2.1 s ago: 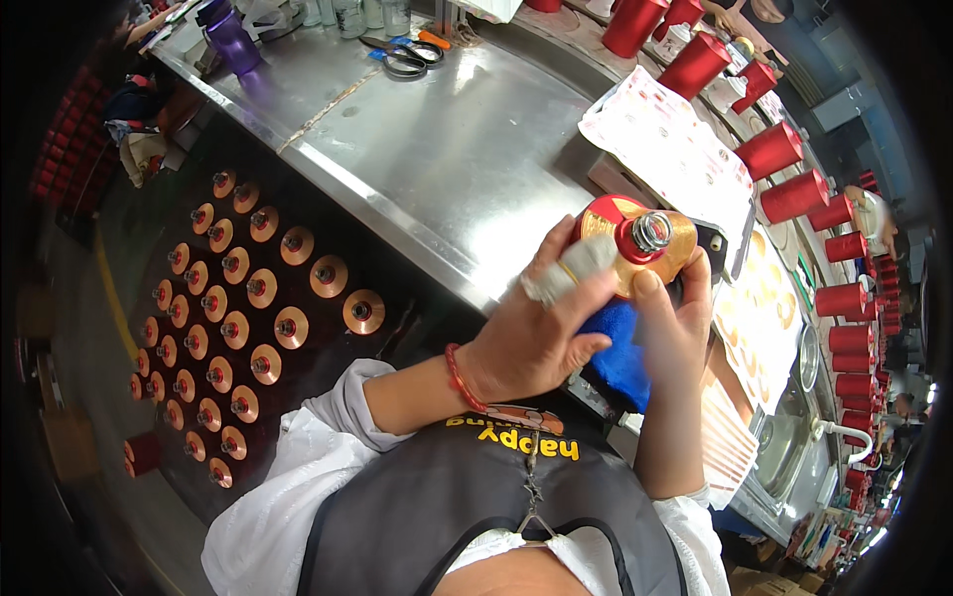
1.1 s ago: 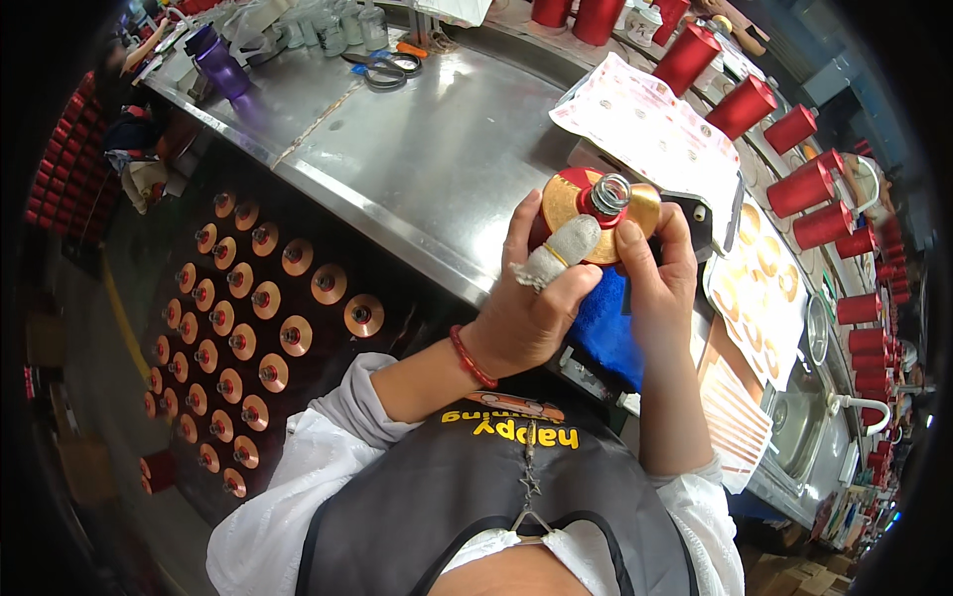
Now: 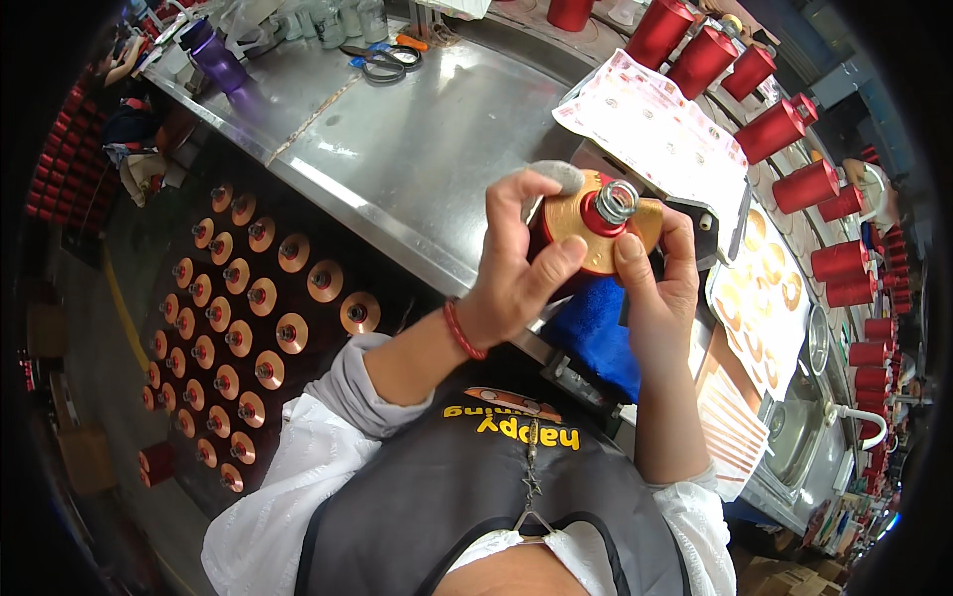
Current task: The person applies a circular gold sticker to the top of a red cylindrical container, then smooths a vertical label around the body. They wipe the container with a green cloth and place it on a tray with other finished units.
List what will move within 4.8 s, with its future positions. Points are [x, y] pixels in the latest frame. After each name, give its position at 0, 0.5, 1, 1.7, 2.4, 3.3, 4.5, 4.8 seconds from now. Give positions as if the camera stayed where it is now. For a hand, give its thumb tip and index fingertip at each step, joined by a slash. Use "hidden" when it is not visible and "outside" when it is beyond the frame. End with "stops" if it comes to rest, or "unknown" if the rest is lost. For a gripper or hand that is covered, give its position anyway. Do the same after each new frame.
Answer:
red cylindrical bottle: [590, 232] [589, 227] [586, 213] [587, 205] [586, 195] [571, 199] [546, 194] [533, 197]
gold ring sticker: [600, 228] [600, 222] [596, 204] [599, 196] [598, 182] [581, 180] [563, 173] [553, 177]
left hand: [576, 244]/[551, 179] [587, 243]/[563, 175] [591, 233]/[555, 159] [589, 211]/[559, 135] [580, 199]/[551, 128] [563, 192]/[540, 116] [515, 153]/[541, 119] [513, 155]/[537, 127]
right hand: [618, 238]/[629, 219] [626, 228]/[628, 193] [606, 226]/[624, 201] [616, 214]/[623, 195] [617, 191]/[629, 193] [640, 201]/[626, 167] [578, 202]/[602, 141] [562, 210]/[580, 149]

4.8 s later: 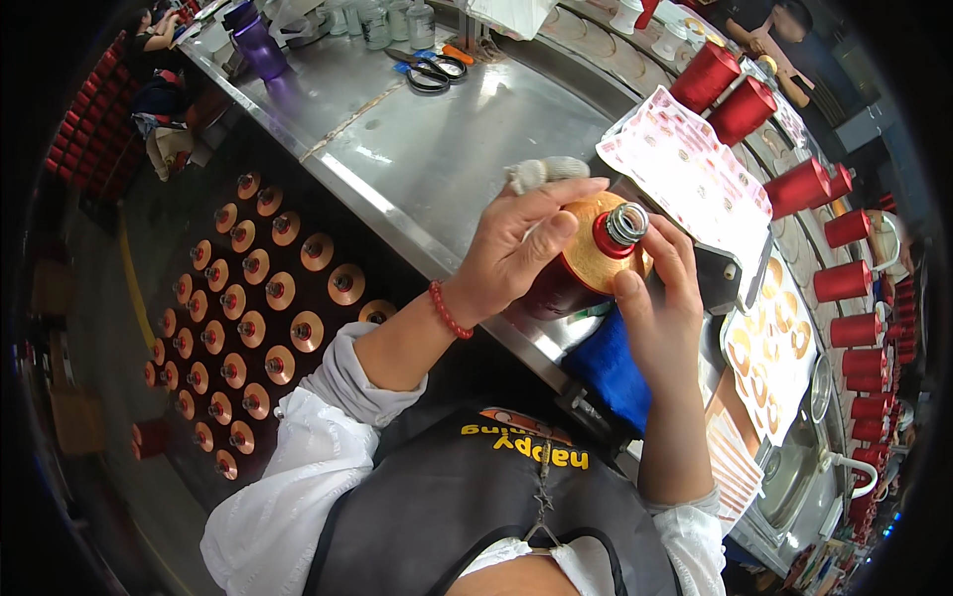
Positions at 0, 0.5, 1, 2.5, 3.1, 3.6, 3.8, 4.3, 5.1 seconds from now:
red cylindrical bottle: [584, 261] [576, 260] [575, 266] [574, 302] [562, 277] [564, 270] [561, 268] [564, 265] [561, 273]
gold ring sticker: [605, 244] [597, 248] [597, 255] [594, 284] [577, 263] [575, 260] [573, 256] [573, 254] [579, 262]
left hand: [575, 221]/[596, 192] [557, 198]/[596, 187] [590, 195]/[631, 203] [558, 288]/[577, 213] [532, 279]/[552, 217] [555, 280]/[575, 217] [558, 269]/[576, 212] [565, 280]/[567, 210] [547, 220]/[573, 203]
right hand: [608, 276]/[631, 218] [603, 284]/[627, 227] [603, 292]/[628, 230] [681, 319]/[677, 289] [611, 288]/[637, 234] [583, 292]/[619, 226] [587, 282]/[617, 224] [576, 288]/[608, 228] [598, 286]/[609, 246]

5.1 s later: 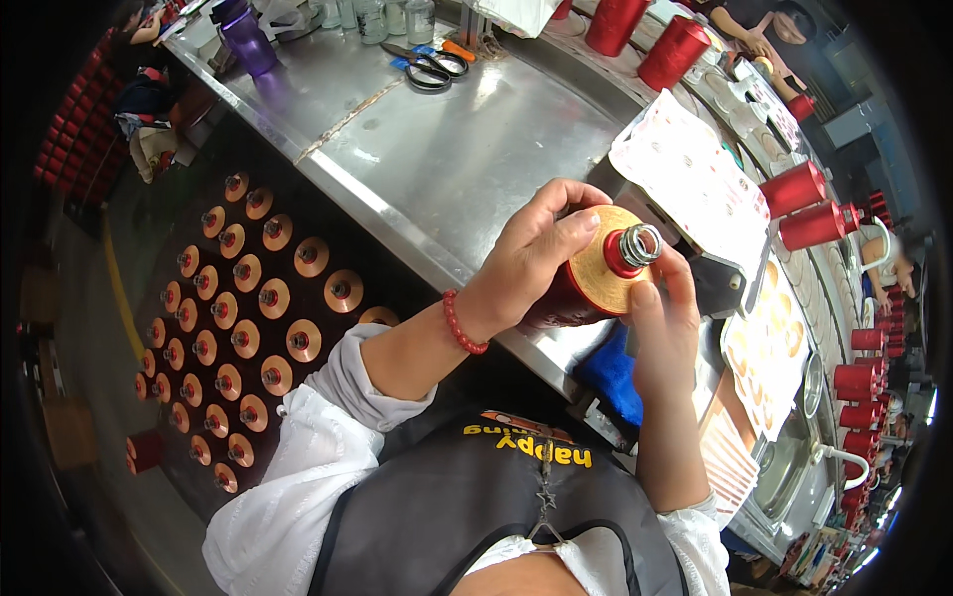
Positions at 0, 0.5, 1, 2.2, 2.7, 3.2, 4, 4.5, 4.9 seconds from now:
red cylindrical bottle: [593, 271] [589, 278] [580, 292] [596, 286] [604, 275] [601, 255] [610, 234] [613, 231] [610, 214]
gold ring sticker: [610, 261] [611, 268] [608, 281] [606, 277] [613, 266] [607, 248] [618, 230] [620, 224] [617, 210]
green squeegee with black grip: hidden hidden hidden [708, 273] [673, 252] [662, 234] [665, 201] [649, 189] [655, 168]
left hand: [586, 220]/[603, 202] [608, 217]/[620, 218] [617, 224]/[624, 231] [622, 344]/[570, 205] [619, 323]/[592, 204] [610, 299]/[588, 180] [624, 264]/[604, 180] [612, 250]/[595, 161] [624, 239]/[603, 168]
right hand: [629, 284]/[634, 244] [630, 291]/[637, 250] [629, 305]/[638, 258] [715, 260]/[718, 234] [672, 225]/[686, 210] [666, 205]/[675, 190] [655, 173]/[661, 164] [648, 165]/[652, 153] [640, 149]/[643, 140]

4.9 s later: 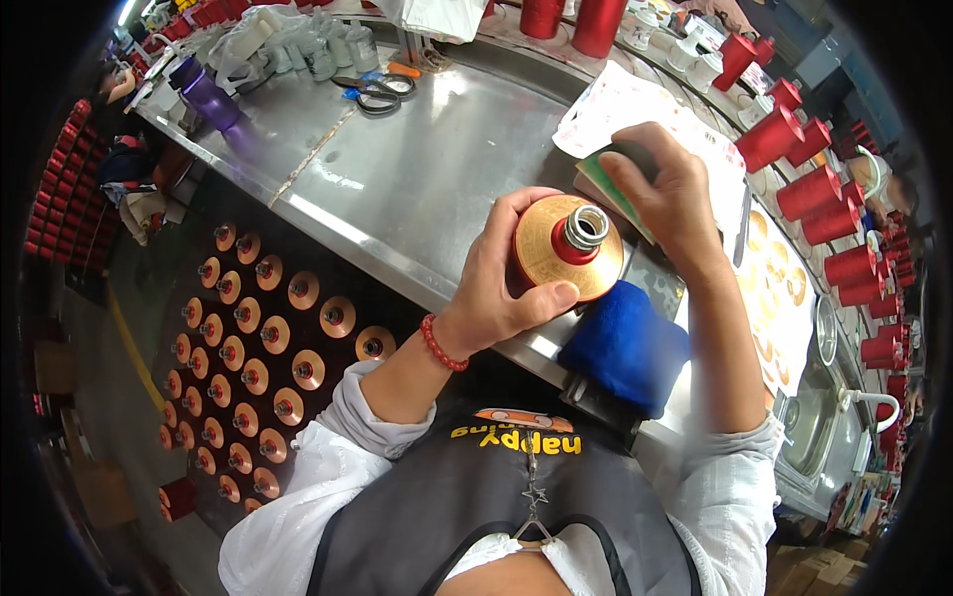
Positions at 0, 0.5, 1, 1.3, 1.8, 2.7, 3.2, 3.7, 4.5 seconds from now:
red cylindrical bottle: [561, 256] [561, 243] [558, 237] [554, 235] [557, 218] [555, 210] [557, 203] [552, 203] [554, 214]
gold ring sticker: [569, 250] [566, 235] [571, 231] [567, 224] [566, 203] [562, 197] [565, 194] [561, 194] [558, 199]
green squeegee with black grip: [619, 183] [603, 188] [563, 152] [598, 164] hidden hidden hidden hidden hidden
left hand: [575, 290]/[553, 197] [570, 270]/[546, 176] [563, 260]/[560, 183] [554, 238]/[571, 179] [559, 217]/[548, 147] [558, 214]/[542, 146] [543, 217]/[539, 188] [544, 229]/[553, 204] [586, 272]/[585, 233]
right hand: [595, 167]/[601, 152] [587, 163]/[589, 149] [540, 149]/[538, 132] [577, 141]/[572, 129] [616, 223]/[609, 154] [573, 211]/[589, 159] [546, 252]/[581, 158] [543, 251]/[583, 159] [586, 240]/[609, 161]

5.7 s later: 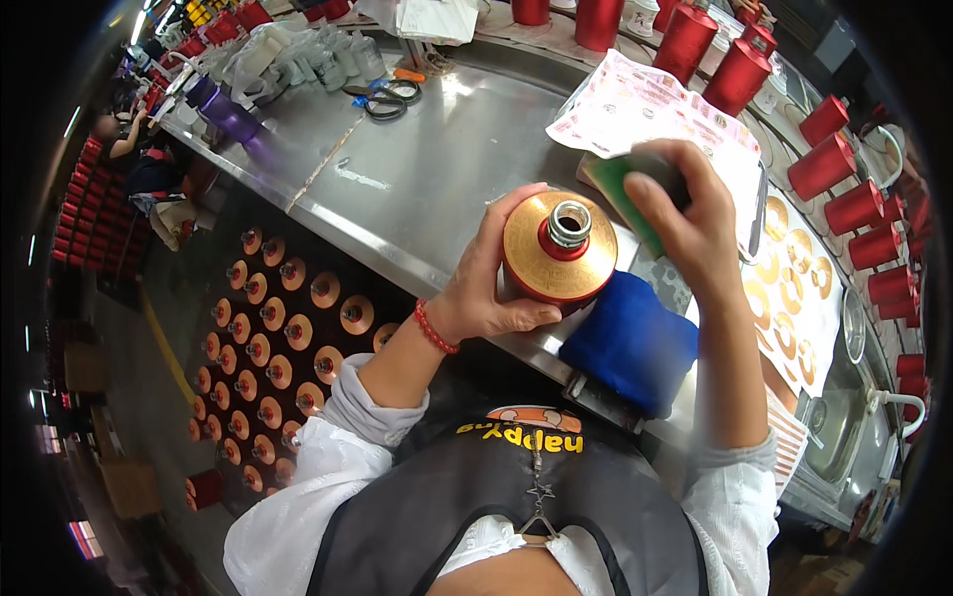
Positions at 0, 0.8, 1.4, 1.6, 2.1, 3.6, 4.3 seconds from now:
red cylindrical bottle: [555, 256] [552, 249] [547, 272] [550, 275] [542, 252] [676, 350] [669, 335]
gold ring sticker: [560, 247] [559, 237] [556, 266] [562, 271] [553, 241] hidden hidden
green squeegee with black grip: [633, 192] [521, 331] [607, 212] [567, 170] [574, 155] hidden hidden
left hand: [560, 317]/[536, 186] [589, 296]/[502, 211] [582, 330]/[504, 227] [582, 336]/[509, 229] [569, 315]/[501, 201] [674, 326]/[662, 273] [644, 314]/[645, 273]
right hand: [625, 193]/[632, 168] [550, 337]/[539, 321] [583, 195]/[593, 188] [542, 164]/[554, 154] [561, 148]/[574, 133] [741, 235]/[721, 215] [762, 201]/[769, 216]

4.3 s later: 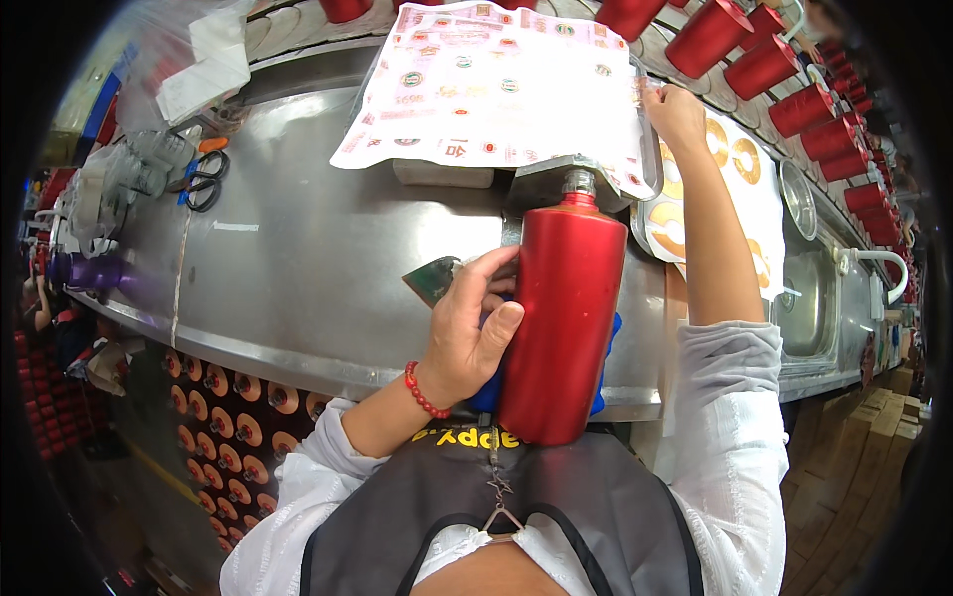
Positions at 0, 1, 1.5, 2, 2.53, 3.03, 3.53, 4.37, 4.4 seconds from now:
red cylindrical bottle: [563, 316] [549, 313] [555, 330] [562, 323] [557, 322] [557, 323] [557, 323] [557, 337] [557, 337]
printed bottle label: hidden [685, 405] [566, 329] [564, 336] stops
left hand: [517, 310]/[510, 248] [544, 410]/[511, 301] [555, 415]/[559, 322] [571, 382]/[568, 272] [573, 359]/[570, 248] [565, 359]/[570, 245] [560, 387]/[575, 275] [553, 402]/[577, 298] [554, 402]/[578, 298]
right hand: [641, 88]/[656, 101] [787, 373]/[795, 358] [583, 228]/[599, 213] [576, 313]/[592, 251] [576, 320]/[585, 253] [576, 325]/[590, 252] [578, 354]/[590, 277] [572, 378]/[591, 287] [572, 379]/[591, 287]

